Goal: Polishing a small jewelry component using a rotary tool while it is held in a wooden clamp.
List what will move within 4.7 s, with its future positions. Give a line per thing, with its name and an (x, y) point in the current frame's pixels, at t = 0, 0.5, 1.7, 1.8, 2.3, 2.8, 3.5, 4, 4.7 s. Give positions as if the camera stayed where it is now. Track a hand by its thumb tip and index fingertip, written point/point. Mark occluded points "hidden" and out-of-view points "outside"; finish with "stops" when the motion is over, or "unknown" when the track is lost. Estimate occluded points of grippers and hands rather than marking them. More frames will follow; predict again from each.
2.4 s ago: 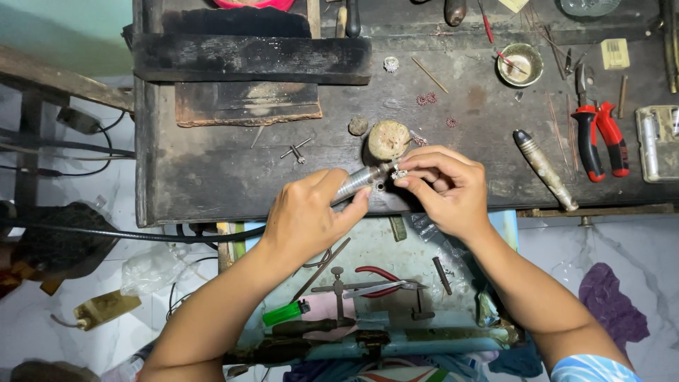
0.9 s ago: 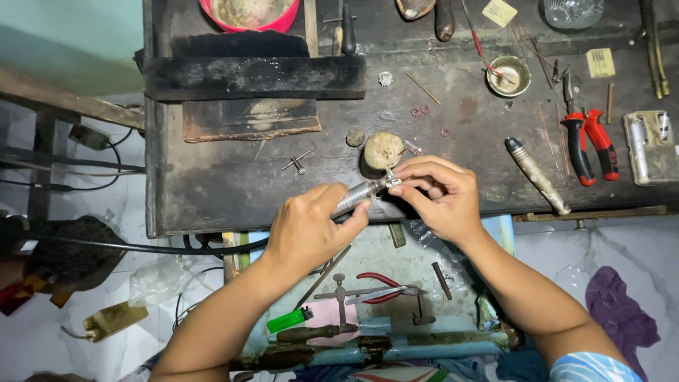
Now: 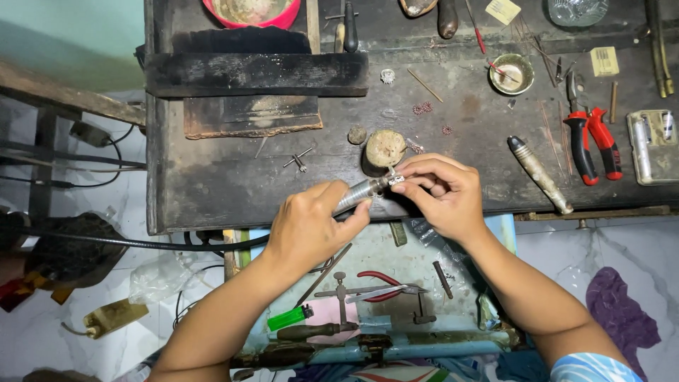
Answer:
silver flex-shaft rotary handpiece: (353, 196) (349, 191) (352, 191) (352, 192) (347, 189) (353, 194) (353, 193) (354, 195) (341, 186)
left hand: (364, 204)/(345, 205) (359, 199)/(339, 202) (363, 201)/(342, 200) (363, 201)/(343, 202) (358, 199)/(338, 200) (364, 205)/(345, 204) (362, 203)/(343, 204) (363, 204)/(344, 205) (353, 194)/(335, 195)

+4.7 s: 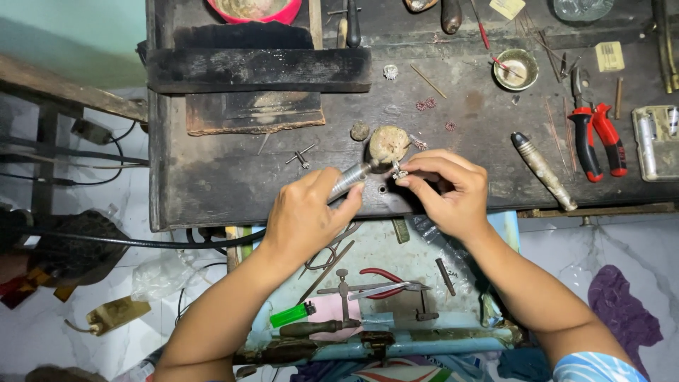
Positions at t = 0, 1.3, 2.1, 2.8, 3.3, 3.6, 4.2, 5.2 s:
silver flex-shaft rotary handpiece: (345, 183) (355, 183) (357, 190) (358, 192) (358, 191) (345, 185) (351, 184) (356, 189)
ornate silver ring: (399, 172) (400, 172) (399, 174) (399, 174) (401, 173) (408, 167) (412, 168) (405, 165)
left hand: (356, 190)/(339, 191) (366, 193)/(351, 187) (367, 199)/(351, 194) (367, 203)/(352, 198) (367, 203)/(351, 201) (358, 193)/(340, 190) (366, 190)/(354, 172) (367, 199)/(373, 160)
right hand: (401, 172)/(405, 169) (403, 175)/(410, 166) (402, 179)/(410, 170) (402, 180)/(409, 171) (402, 179)/(410, 170) (414, 172)/(417, 160) (413, 170)/(413, 157) (403, 169)/(409, 158)

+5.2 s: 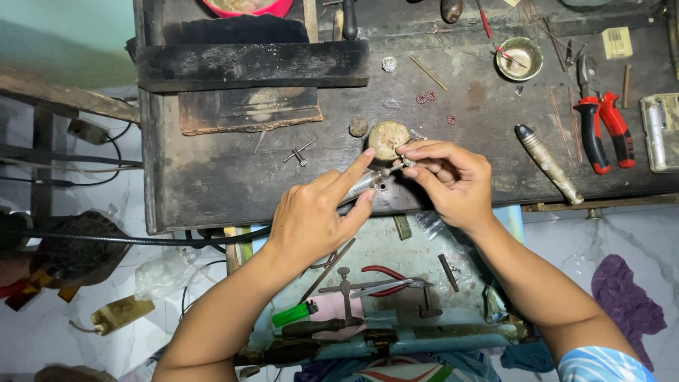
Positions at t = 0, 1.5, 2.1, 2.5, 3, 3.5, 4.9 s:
silver flex-shaft rotary handpiece: (355, 188) (357, 186) (356, 186) (355, 186) (345, 178) (359, 188) (341, 166)
left hand: (368, 198)/(373, 158) (367, 197)/(371, 158) (365, 198)/(371, 159) (365, 197)/(370, 157) (355, 187)/(354, 152) (372, 196)/(361, 178) (348, 175)/(341, 163)
right hand: (404, 166)/(410, 155) (403, 166)/(409, 156) (399, 166)/(405, 158) (403, 166)/(409, 157) (402, 176)/(411, 164) (399, 178)/(420, 175) (413, 166)/(428, 159)

